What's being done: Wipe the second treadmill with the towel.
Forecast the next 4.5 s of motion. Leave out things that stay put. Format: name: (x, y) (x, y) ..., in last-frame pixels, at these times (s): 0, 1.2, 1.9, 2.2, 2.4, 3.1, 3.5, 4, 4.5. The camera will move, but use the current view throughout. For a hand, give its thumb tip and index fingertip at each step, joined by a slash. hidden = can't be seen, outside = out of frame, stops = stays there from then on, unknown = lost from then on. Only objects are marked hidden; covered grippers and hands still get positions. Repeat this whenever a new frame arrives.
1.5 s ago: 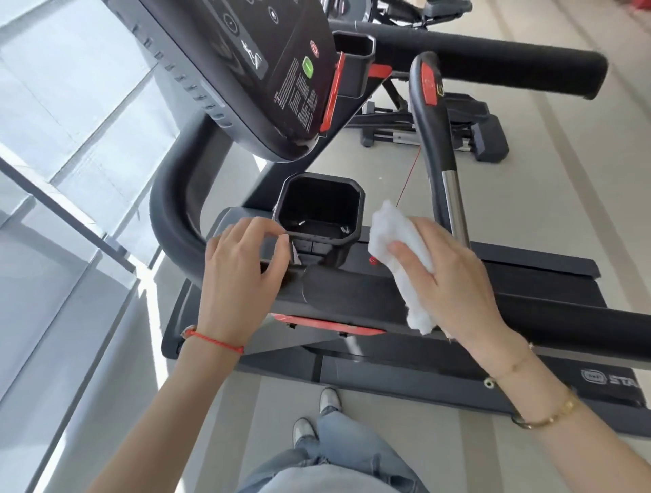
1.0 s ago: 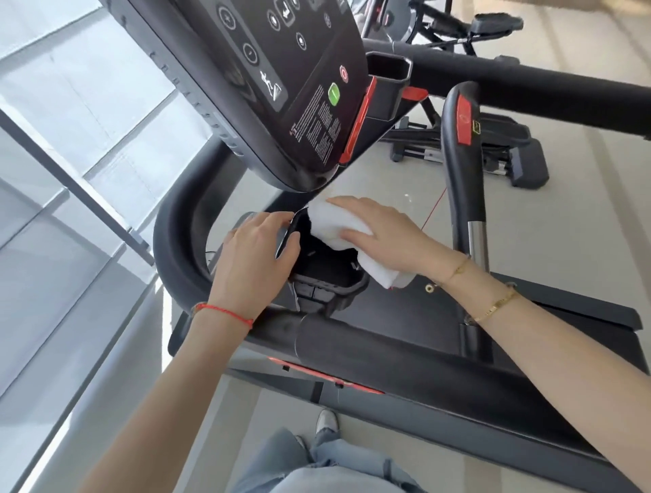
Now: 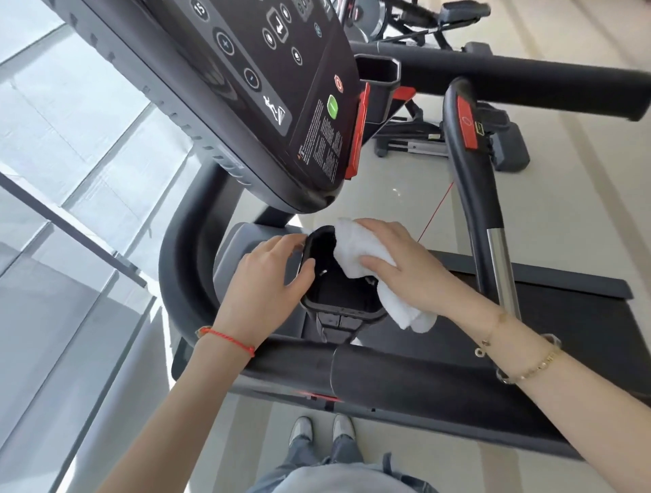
white towel: (374, 267) (377, 318) (399, 255) (377, 255) (370, 253) (368, 253) (381, 264) (343, 249) (353, 250)
left hand: (311, 259)/(308, 236) (302, 249)/(309, 236) (309, 257)/(306, 234) stops
right hand: (361, 254)/(354, 217) (359, 326)/(356, 311) (393, 237)/(386, 214) (361, 245)/(349, 221) (350, 243)/(336, 217) (354, 240)/(344, 217) (368, 248)/(372, 217) (320, 235)/(309, 221) (333, 233)/(322, 222)

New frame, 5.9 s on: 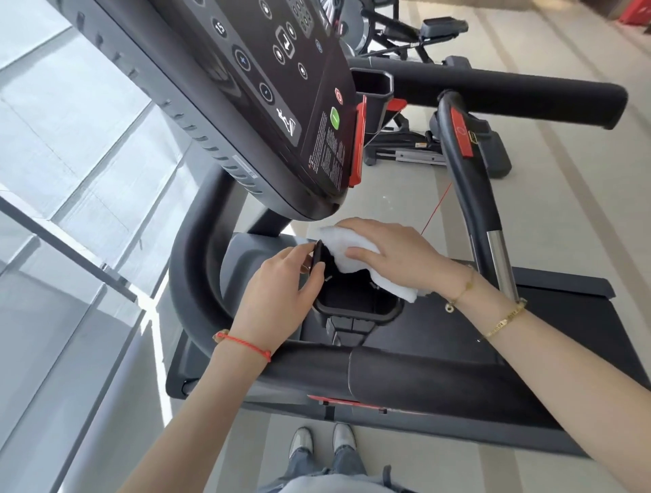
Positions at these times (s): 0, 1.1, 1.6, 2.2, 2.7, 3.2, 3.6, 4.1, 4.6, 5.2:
white towel: (356, 257) (360, 310) (395, 261) (346, 254) (377, 260) (387, 269) (369, 254) (394, 269) (363, 306) (385, 307)
left hand: (320, 263)/(318, 249) (302, 280)/(311, 261) (319, 267)/(317, 242) (320, 261)/(318, 250) (322, 259)/(321, 241) (321, 261)/(318, 242) (320, 259)/(319, 242) (321, 258)/(317, 240) (312, 252)/(319, 248) (315, 254)/(320, 242)
right hand: (347, 245)/(336, 223) (326, 316)/(342, 314) (395, 247)/(392, 219) (336, 240)/(323, 225) (362, 242)/(354, 227) (375, 249)/(374, 228) (350, 241)/(338, 221) (385, 257)/(371, 226) (332, 322)/(335, 305) (376, 327)/(366, 311)

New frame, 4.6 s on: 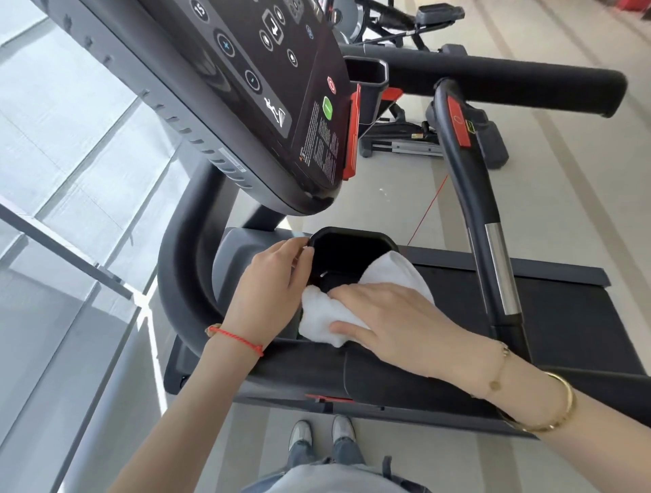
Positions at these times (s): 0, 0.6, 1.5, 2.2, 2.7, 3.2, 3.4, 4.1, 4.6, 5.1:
white towel: (358, 302) (380, 302) (345, 248) (384, 264) (366, 252) (390, 298) (361, 302) (371, 305) (349, 249) (348, 249)
right hand: (326, 319)/(329, 302) (372, 323)/(362, 307) (328, 237)/(323, 225) (368, 245)/(372, 223) (354, 242)/(345, 222) (381, 308)/(354, 270) (318, 312)/(329, 304) (347, 320)/(349, 307) (336, 244)/(327, 219) (336, 234)/(330, 219)

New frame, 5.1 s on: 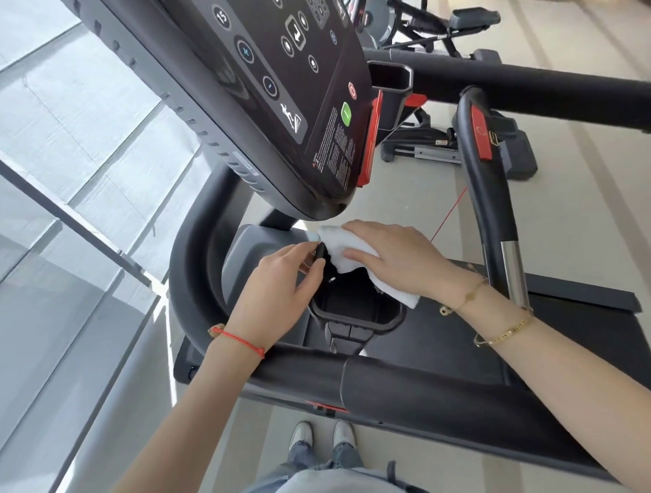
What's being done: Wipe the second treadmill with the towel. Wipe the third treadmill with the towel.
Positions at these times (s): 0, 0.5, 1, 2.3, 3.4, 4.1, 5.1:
white towel: (358, 259) (391, 270) (372, 255) (392, 310) (399, 305) (577, 457) hidden
left hand: (321, 260)/(323, 242) (321, 260)/(324, 243) (321, 259)/(323, 245) (323, 261)/(324, 244) (322, 262)/(323, 246) (433, 343)/(452, 311) unknown
right hand: (347, 244)/(342, 228) (379, 248)/(383, 228) (350, 243)/(338, 229) (371, 330)/(348, 294) (395, 303)/(389, 278) (585, 443)/(589, 404) unknown

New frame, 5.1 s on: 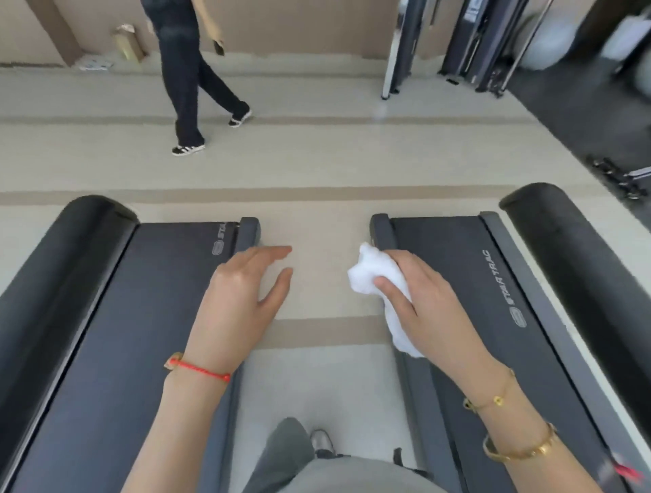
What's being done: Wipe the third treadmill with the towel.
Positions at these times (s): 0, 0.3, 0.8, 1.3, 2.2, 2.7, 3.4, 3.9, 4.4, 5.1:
white towel: (384, 288) (465, 259) (603, 208) (581, 241) (574, 232) (570, 225) (623, 283) outside outside outside
left hand: (284, 274)/(287, 254) (380, 226)/(388, 211) (527, 175)/(544, 169) (543, 190)/(558, 192) (542, 188)/(560, 191) (541, 185)/(559, 189) (551, 189)/(560, 196) (611, 259)/(622, 266) outside outside
right hand: (379, 275)/(373, 262) (466, 245)/(461, 235) (613, 196)/(623, 195) (583, 216)/(578, 225) (553, 211)/(578, 214) (560, 199)/(570, 211) (639, 261)/(622, 285) outside outside outside

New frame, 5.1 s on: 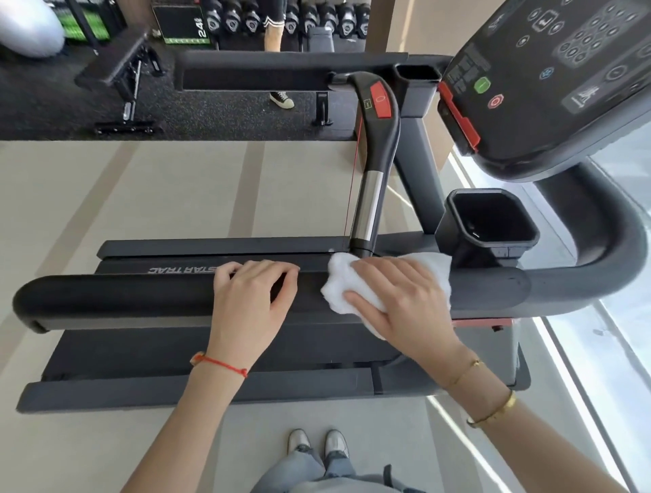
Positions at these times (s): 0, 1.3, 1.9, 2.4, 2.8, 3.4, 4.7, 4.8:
white towel: (382, 286) (556, 274) (486, 211) (490, 211) (495, 215) (507, 220) (485, 212) (502, 217)
left hand: (289, 271)/(296, 276) (433, 257)/(433, 254) (461, 209)/(442, 200) (464, 211)/(451, 202) (464, 211)/(451, 202) (464, 211)/(452, 203) stops
right hand: (353, 284)/(363, 273) (550, 269)/(536, 249) (476, 202)/(462, 180) (483, 199)/(467, 177) (490, 200)/(474, 177) (502, 208)/(497, 189) (482, 202)/(464, 177) (498, 210)/(489, 176)

